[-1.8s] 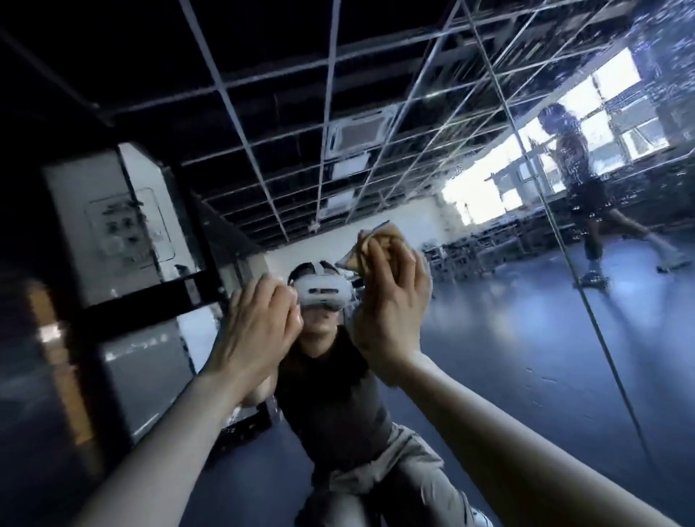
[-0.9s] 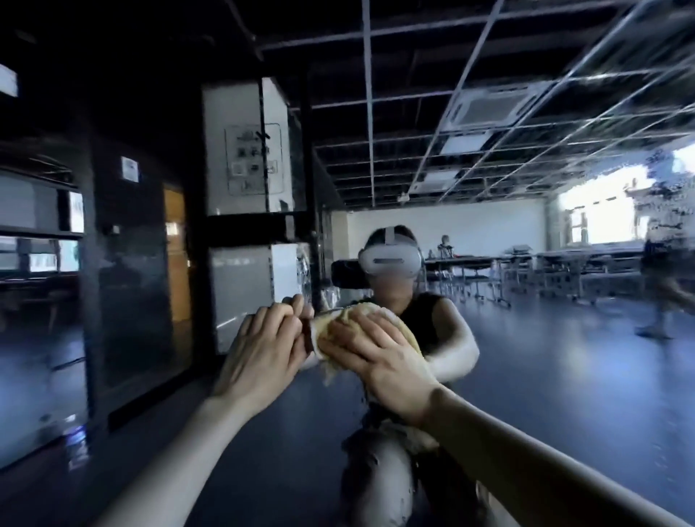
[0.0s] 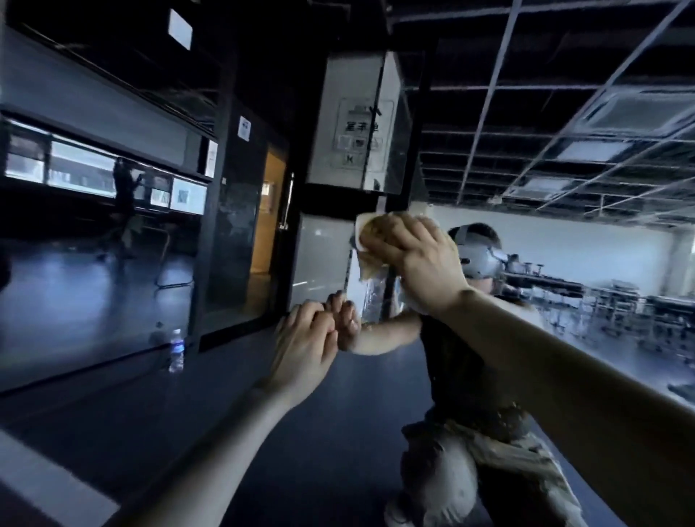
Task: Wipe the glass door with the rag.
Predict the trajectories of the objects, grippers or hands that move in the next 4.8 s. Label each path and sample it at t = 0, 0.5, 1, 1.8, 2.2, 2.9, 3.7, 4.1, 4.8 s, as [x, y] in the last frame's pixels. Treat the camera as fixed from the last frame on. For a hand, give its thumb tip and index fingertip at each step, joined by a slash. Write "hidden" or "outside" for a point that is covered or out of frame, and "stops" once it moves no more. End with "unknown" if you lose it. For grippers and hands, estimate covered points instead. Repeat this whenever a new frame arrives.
yellow cleaning rag: [382, 239] [363, 339] [423, 389] outside outside outside [452, 437] [404, 449] [364, 412]
left hand: [330, 329]/[324, 337] [330, 371]/[326, 376] [408, 352]/[405, 357] outside/[554, 517] [572, 490]/[562, 475] outside [422, 402]/[428, 423] [335, 433]/[348, 394] [326, 446]/[326, 416]
right hand: [401, 274]/[372, 239] [360, 354]/[342, 342] [431, 392]/[422, 358] outside outside outside [469, 470]/[458, 434] [414, 498]/[378, 465] [386, 481]/[350, 444]

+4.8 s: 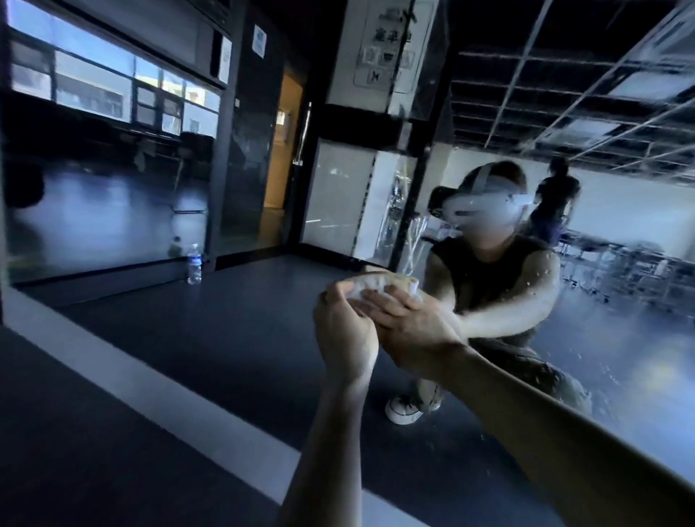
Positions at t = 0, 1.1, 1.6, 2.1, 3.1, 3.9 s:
yellow cleaning rag: [380, 288] [560, 372] [664, 340] outside outside outside
left hand: [342, 308]/[343, 283] [480, 353]/[473, 283] [499, 367]/[502, 294] [646, 332]/[670, 278] outside outside
right hand: [397, 349]/[364, 315] [556, 417]/[537, 372] [650, 388]/[651, 340] outside outside outside

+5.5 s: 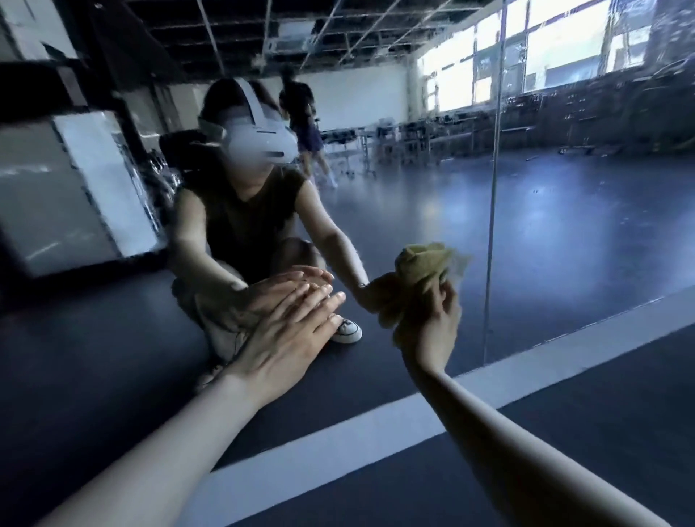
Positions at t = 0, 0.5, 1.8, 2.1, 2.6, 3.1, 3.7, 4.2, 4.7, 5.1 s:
yellow cleaning rag: [428, 272] [291, 255] [22, 303] [53, 410] outside [95, 425] [31, 386] [65, 468] [116, 460] [168, 407]
left hand: [313, 327]/[333, 317] [209, 339]/[223, 307] outside outside outside [29, 515]/[57, 484] outside/[21, 519] outside [138, 469]/[118, 436] [175, 433]/[156, 395]
right hand: [412, 301]/[431, 270] [288, 294]/[280, 249] [52, 345]/[10, 318] [70, 413]/[50, 417] outside [118, 420]/[92, 435] [60, 422]/[10, 424] [104, 490]/[64, 518] [110, 444]/[113, 427] [172, 420]/[160, 414]

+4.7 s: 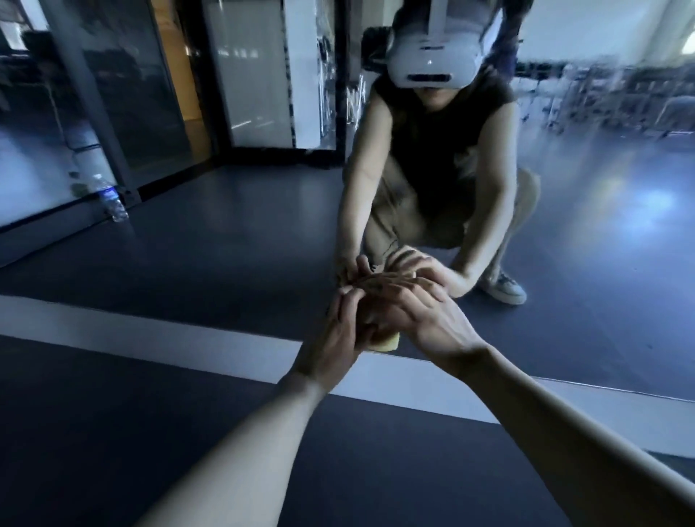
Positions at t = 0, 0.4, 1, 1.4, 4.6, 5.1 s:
yellow cleaning rag: [380, 313] [421, 289] [541, 336] [528, 237] hidden hidden
left hand: [373, 329]/[368, 293] [421, 314]/[423, 273] [516, 351]/[557, 333] [498, 249]/[504, 196] unknown
right hand: [384, 298]/[378, 284] [420, 301]/[408, 291] [580, 337]/[579, 310] [569, 350]/[549, 332] unknown

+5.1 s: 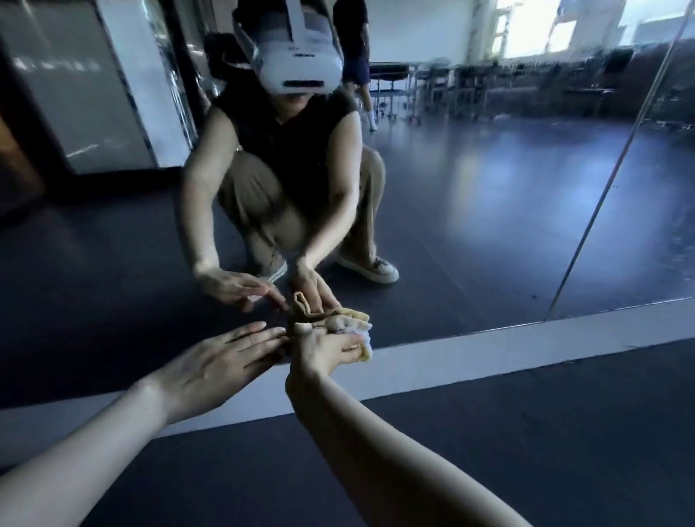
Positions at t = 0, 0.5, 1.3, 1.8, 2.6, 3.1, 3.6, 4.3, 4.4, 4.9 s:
yellow cleaning rag: hidden [316, 209] [18, 226] [87, 181] [234, 84] hidden hidden hidden hidden hidden

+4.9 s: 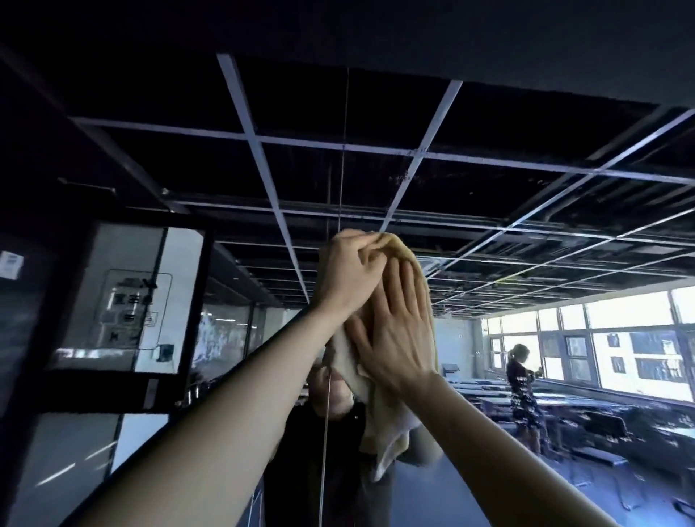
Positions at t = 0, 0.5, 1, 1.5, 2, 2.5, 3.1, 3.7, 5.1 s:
yellow cleaning rag: [389, 337] [375, 207] [386, 199] [499, 205] [586, 215] [619, 285] [693, 276] [596, 306] [475, 250]
left hand: [375, 250]/[381, 230] [305, 223]/[317, 206] [358, 195]/[367, 162] [406, 208]/[416, 176] [514, 205]/[517, 176] [537, 259]/[555, 232] [576, 271]/[594, 245] [525, 292]/[531, 272] [371, 306]/[369, 279]
right hand: [356, 305]/[380, 265] [354, 171]/[356, 143] [363, 167]/[373, 130] [490, 168]/[499, 130] [592, 165]/[594, 140] [613, 261]/[600, 229] outside [587, 273]/[584, 238] [440, 251]/[452, 208]

